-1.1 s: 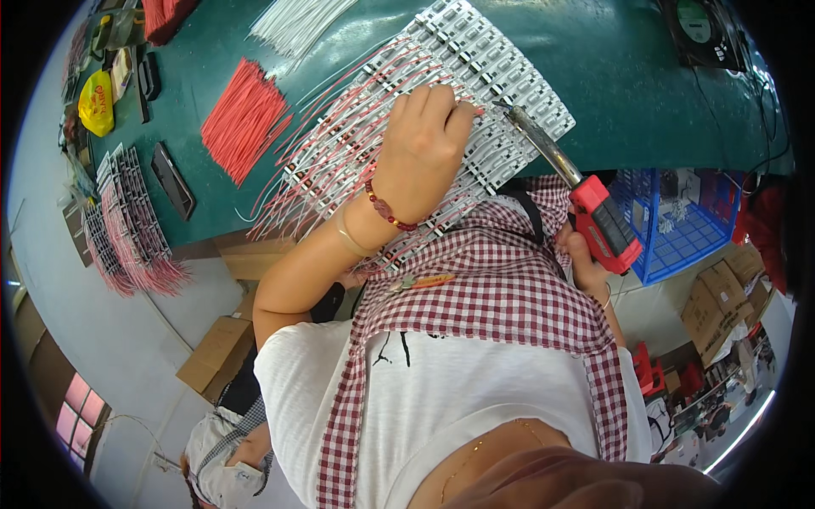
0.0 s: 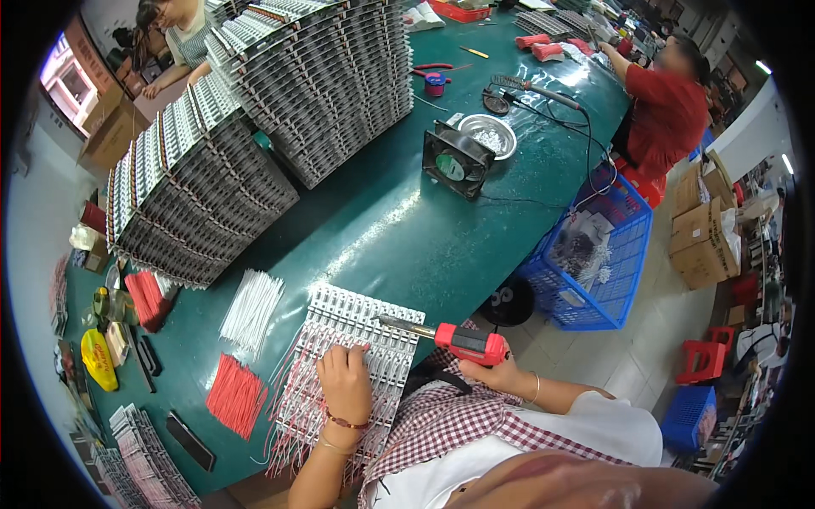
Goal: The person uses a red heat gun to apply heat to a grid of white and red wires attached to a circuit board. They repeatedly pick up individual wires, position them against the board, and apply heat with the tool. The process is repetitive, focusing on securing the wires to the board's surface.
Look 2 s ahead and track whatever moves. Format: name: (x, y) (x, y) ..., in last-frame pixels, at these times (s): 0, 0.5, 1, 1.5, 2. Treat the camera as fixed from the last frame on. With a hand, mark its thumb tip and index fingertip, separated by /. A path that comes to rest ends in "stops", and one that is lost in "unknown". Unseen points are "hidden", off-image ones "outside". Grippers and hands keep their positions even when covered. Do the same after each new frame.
red soldering heat gun: (465, 342) (470, 336) (442, 331) (439, 339) (442, 341)
left hand: (360, 356)/(361, 356) (362, 365)/(358, 365) (424, 378)/(423, 376) stops
right hand: (459, 370)/(459, 358) (461, 362)/(460, 352) (432, 367)/(434, 360) (428, 375)/(428, 364) (428, 374)/(429, 366)

